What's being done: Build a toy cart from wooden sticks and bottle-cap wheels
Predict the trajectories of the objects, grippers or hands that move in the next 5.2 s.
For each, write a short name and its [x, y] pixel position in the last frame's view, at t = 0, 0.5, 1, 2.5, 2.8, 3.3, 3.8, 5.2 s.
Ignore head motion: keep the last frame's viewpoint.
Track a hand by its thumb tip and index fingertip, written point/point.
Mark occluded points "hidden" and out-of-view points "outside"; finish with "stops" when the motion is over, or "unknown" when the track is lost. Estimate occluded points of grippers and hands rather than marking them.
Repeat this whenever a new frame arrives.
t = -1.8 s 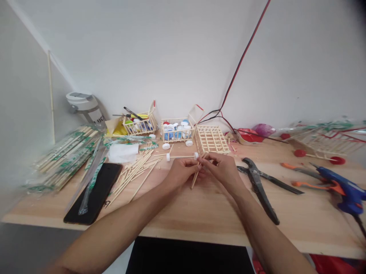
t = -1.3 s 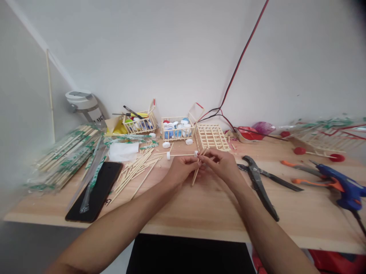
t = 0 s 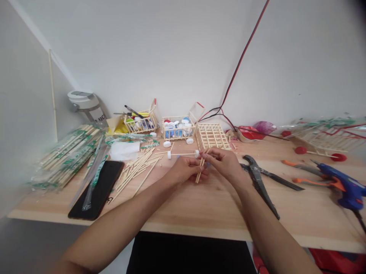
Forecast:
right hand: [202, 155]/[202, 159] [203, 152]/[201, 155] [202, 153]/[202, 158] [202, 155]/[203, 159] [204, 152]/[204, 156] [205, 152]/[204, 156] [207, 149]/[207, 155] [201, 154]/[201, 159]

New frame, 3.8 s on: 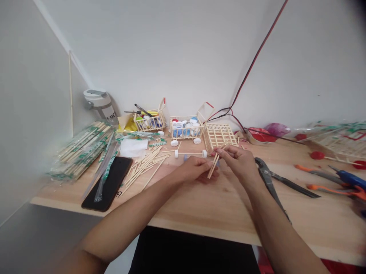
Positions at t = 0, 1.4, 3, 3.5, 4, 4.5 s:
bent wooden stick: [216, 161] [211, 166] [210, 161] [197, 149] [212, 160] [206, 157]
bent wooden stick: [214, 161] [208, 165] [208, 161] [195, 149] [210, 160] [205, 157]
left hand: [220, 163]/[219, 171] [219, 167]/[216, 169] [218, 163]/[216, 165] [201, 144]/[200, 146] [219, 158]/[217, 160] [215, 156]/[215, 160]
right hand: [216, 149]/[215, 155] [209, 153]/[209, 159] [222, 144]/[216, 145] unknown

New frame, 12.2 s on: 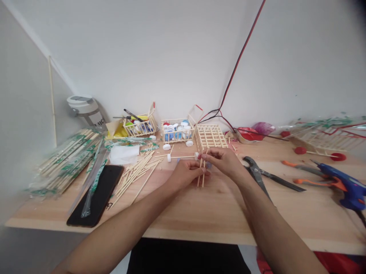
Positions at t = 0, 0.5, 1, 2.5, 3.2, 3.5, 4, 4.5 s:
bent wooden stick: [204, 168] [221, 141] [212, 136] [213, 131] [213, 132] stops
bent wooden stick: [200, 167] [217, 141] [209, 136] [206, 130] stops
left hand: [210, 169]/[209, 171] [201, 156]/[204, 162] [199, 156]/[203, 160] [206, 144]/[211, 140] [205, 145]/[211, 139] [205, 144]/[211, 139] [203, 145]/[211, 139] [205, 130]/[206, 128]
right hand: [200, 155]/[201, 161] [218, 128]/[220, 133] [207, 127]/[213, 131] [208, 128]/[209, 129] [211, 126]/[210, 128] stops

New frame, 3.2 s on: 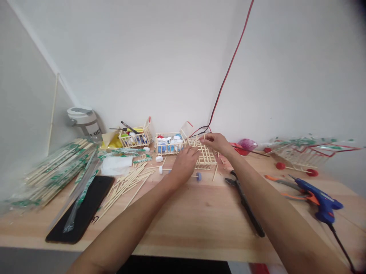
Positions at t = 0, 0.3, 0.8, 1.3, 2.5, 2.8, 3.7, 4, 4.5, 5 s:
bent wooden stick: [203, 146] [203, 147] [205, 147] [205, 148] [213, 180] [216, 192] [163, 205] stops
bent wooden stick: [198, 145] [198, 145] [197, 144] [196, 146] hidden hidden [159, 172] [187, 192] [187, 204] [187, 204]
left hand: [196, 158]/[201, 153] [195, 158]/[201, 153] [194, 158]/[201, 153] [195, 145]/[197, 143] [196, 144]/[198, 143] [198, 139]/[199, 139] [164, 176]/[161, 178] [183, 198]/[183, 200] [185, 195]/[185, 189] [187, 177]/[185, 180]

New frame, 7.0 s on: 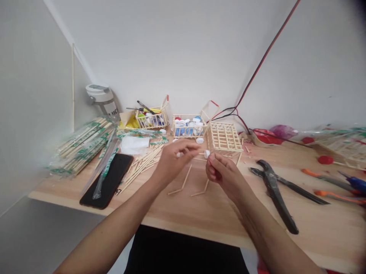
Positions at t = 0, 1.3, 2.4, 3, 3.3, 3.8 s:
stick axle with white bottle-cap wheels: [193, 154] [193, 154] [193, 154] [193, 154] [193, 154] [193, 163]
stick axle with blue bottle-cap wheels: [204, 160] [204, 160] [202, 160] [218, 147] [222, 145] [202, 156]
left hand: [198, 151]/[200, 149] [177, 139]/[178, 150] [193, 169]/[188, 173] [180, 155]/[181, 152] [181, 154]/[183, 157] [178, 161]/[181, 163]
right hand: [209, 157]/[212, 167] [240, 149]/[237, 150] [214, 160]/[210, 159] [224, 152]/[223, 153] [231, 151]/[228, 151] [213, 160]/[211, 161]

